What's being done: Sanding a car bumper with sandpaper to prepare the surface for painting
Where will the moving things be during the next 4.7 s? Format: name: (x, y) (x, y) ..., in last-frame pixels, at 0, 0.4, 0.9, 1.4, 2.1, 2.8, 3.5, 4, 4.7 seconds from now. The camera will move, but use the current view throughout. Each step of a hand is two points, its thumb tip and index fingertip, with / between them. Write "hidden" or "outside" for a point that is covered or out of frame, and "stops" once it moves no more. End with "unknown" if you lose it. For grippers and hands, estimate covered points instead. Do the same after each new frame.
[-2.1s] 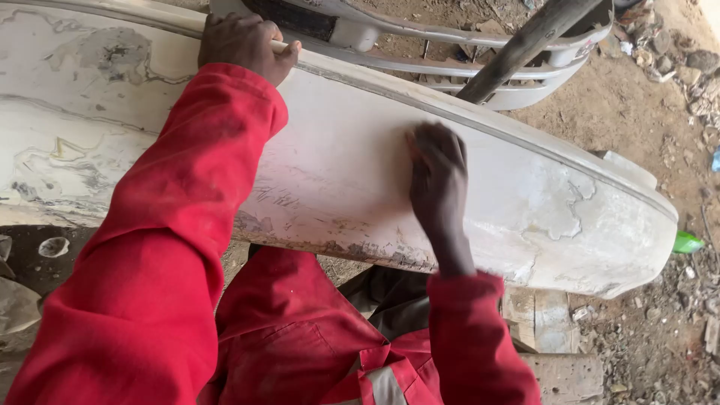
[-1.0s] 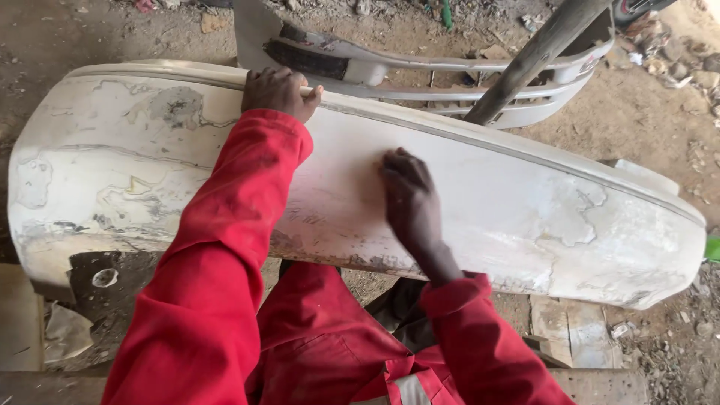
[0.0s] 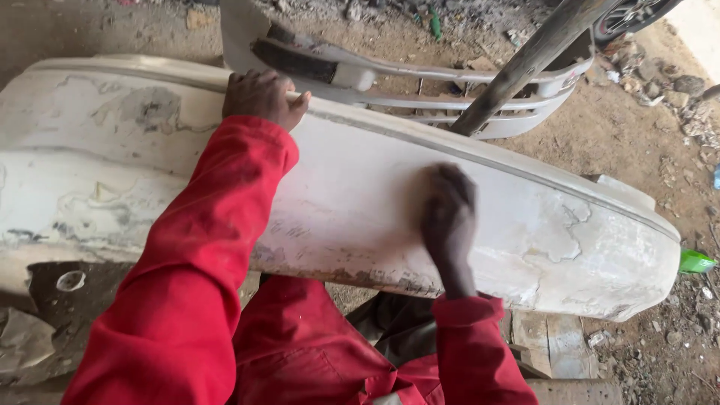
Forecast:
small folded reddish-brown sandpaper: (434, 175) (402, 190) (430, 192) (456, 192) (440, 173) (408, 147) (472, 164) (443, 180) (435, 172)
right hand: (441, 200)/(429, 181) (414, 216)/(397, 197) (442, 214)/(429, 202) (464, 216)/(447, 197) (449, 204)/(434, 170) (401, 180)/(398, 141) (468, 179)/(473, 154) (430, 219)/(443, 178) (412, 208)/(430, 171)

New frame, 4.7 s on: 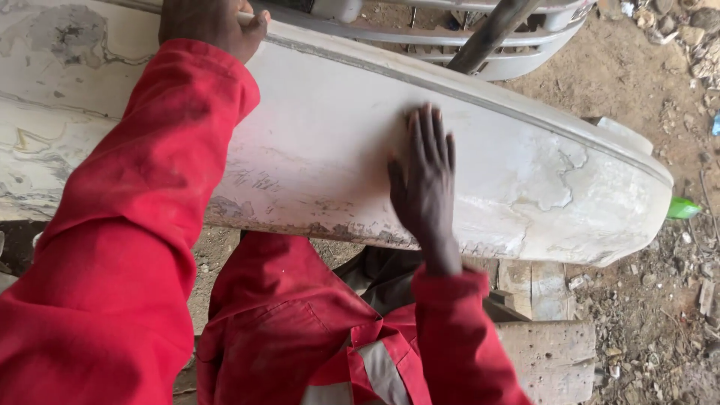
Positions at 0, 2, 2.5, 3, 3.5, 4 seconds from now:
small folded reddish-brown sandpaper: (419, 117) (469, 184) (442, 195) (405, 215) (401, 205) (389, 184)
left hand: (266, 16)/(243, 29) (270, 45)/(241, 59) unknown
right hand: (393, 159)/(413, 115) (417, 219)/(467, 184) (391, 234)/(440, 196) (373, 247)/(416, 208) (363, 246)/(401, 206) (344, 239)/(387, 187)

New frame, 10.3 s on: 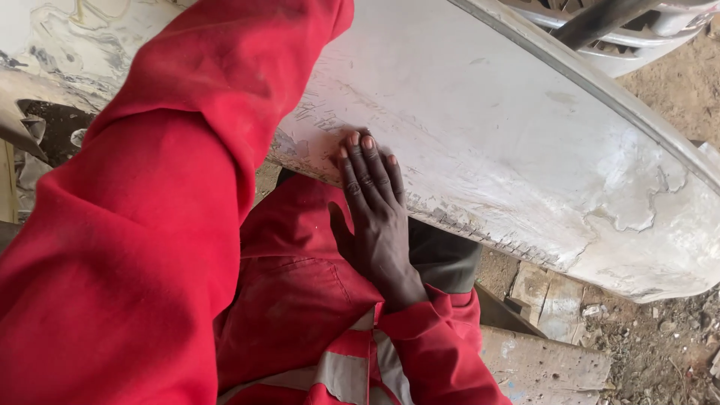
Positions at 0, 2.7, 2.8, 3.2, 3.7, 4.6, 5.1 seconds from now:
small folded reddish-brown sandpaper: (356, 144) (443, 204) (444, 206) (384, 232) (363, 274) (363, 280) (429, 235)
right hand: (330, 200)/(339, 152) (427, 229)/(429, 207) (435, 229)/(431, 215) (408, 250)/(397, 208) (380, 279)/(368, 265) (393, 276)/(370, 272) (421, 261)/(424, 251)

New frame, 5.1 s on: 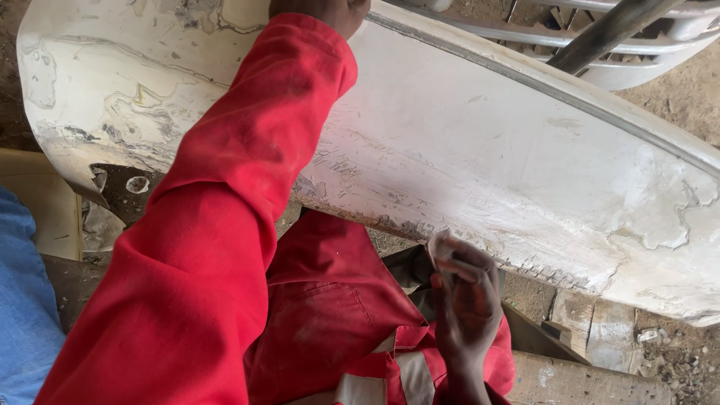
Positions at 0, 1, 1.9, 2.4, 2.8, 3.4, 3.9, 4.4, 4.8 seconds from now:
small folded reddish-brown sandpaper: (441, 250) (357, 173) (394, 153) (351, 125) (486, 196) (465, 144) (472, 163) (532, 128) (537, 140)
left hand: outside/(340, 2) outside/(363, 13) outside outside/(345, 1) outside/(346, 7) outside stops
right hand: (435, 275)/(438, 266) (367, 198)/(342, 179) (387, 201)/(384, 162) (341, 183)/(343, 138) (452, 228)/(474, 192) (434, 195)/(464, 147) (427, 208)/(465, 169) (495, 160)/(524, 123) (495, 171)/(532, 134)

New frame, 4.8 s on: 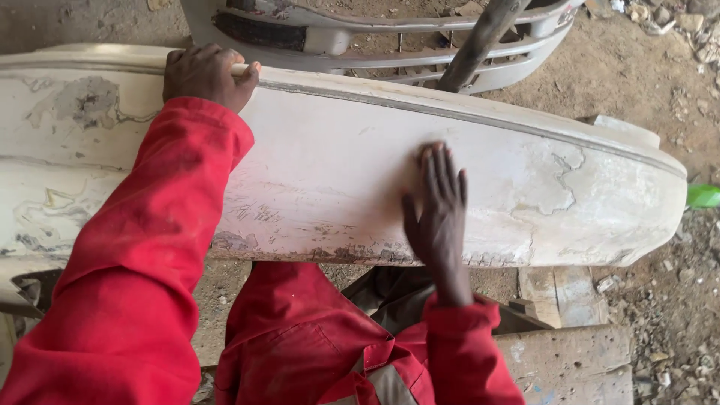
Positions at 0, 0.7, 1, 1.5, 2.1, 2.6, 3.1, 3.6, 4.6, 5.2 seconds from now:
small folded reddish-brown sandpaper: (432, 155) (438, 146) (421, 176) (313, 141) (358, 143) (467, 150) (332, 136) (367, 120) (325, 138) (333, 151)
right hand: (407, 189)/(427, 150) (411, 184)/(429, 146) (393, 212)/(411, 176) (293, 193)/(301, 148) (344, 196)/(349, 152) (443, 175)/(454, 144) (319, 184)/(325, 136) (346, 158)/(357, 122) (317, 189)/(318, 143) (310, 207)/(325, 156)

